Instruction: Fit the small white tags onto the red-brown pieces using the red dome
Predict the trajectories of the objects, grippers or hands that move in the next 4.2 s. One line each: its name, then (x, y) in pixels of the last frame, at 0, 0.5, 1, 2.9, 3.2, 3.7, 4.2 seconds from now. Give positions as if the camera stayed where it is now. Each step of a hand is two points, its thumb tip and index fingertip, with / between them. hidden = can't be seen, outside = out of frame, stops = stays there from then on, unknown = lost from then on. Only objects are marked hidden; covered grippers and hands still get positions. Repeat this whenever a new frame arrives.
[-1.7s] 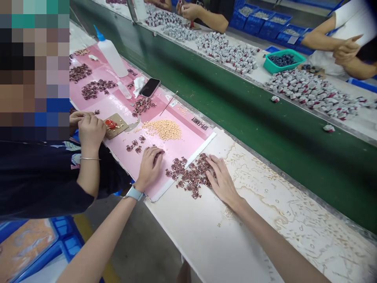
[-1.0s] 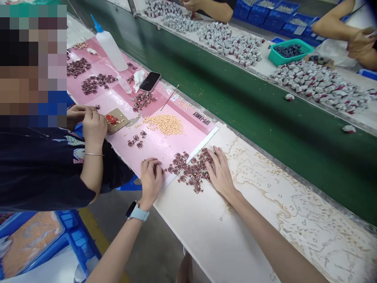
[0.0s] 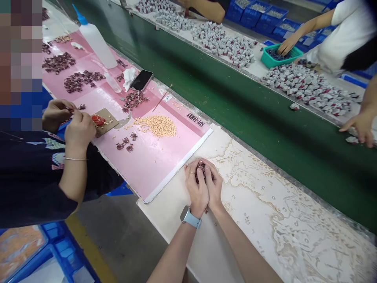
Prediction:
heap of red-brown pieces: (201, 171) (221, 184) outside hidden hidden hidden hidden
small cluster of red-brown pieces: hidden hidden outside (210, 189) (215, 188) (208, 195) hidden
left hand: (200, 168)/(200, 161) (232, 177)/(229, 170) outside (218, 186)/(203, 175) (214, 183)/(207, 179) (214, 188)/(208, 191) (194, 217)/(197, 236)
right hand: (206, 166)/(200, 160) (232, 174)/(223, 168) outside unknown

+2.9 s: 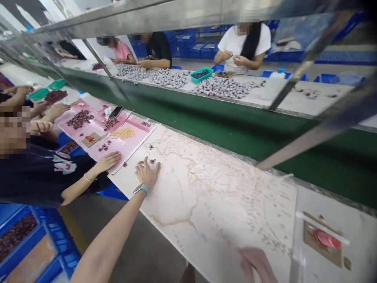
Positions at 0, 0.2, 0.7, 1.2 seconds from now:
left hand: (158, 163)/(147, 159) (157, 163)/(154, 163) (159, 167)/(157, 171) (136, 181)/(139, 193)

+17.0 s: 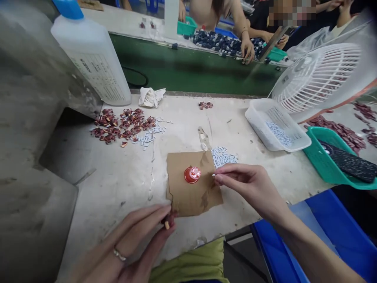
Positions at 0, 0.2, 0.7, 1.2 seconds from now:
red-brown piece with tan tip: (167, 220) (173, 200) (172, 188) (182, 189)
small white tag: (214, 175) (204, 172) (197, 171) (200, 178)
left hand: (165, 224)/(172, 214) (166, 206)/(173, 193) (171, 196)/(173, 183) (179, 194)/(182, 187)
right hand: (214, 179)/(212, 174) (209, 173)/(205, 173) (208, 174)/(199, 173) (208, 180)/(200, 180)

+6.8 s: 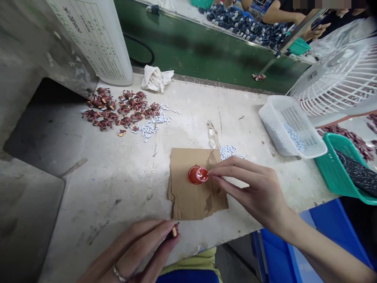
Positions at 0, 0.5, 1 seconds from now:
red-brown piece with tan tip: hidden (184, 224) (195, 223)
small white tag: (207, 175) (214, 183) (201, 221)
right hand: (217, 179)/(209, 177) (223, 189)/(216, 189) (209, 225)/(202, 226)

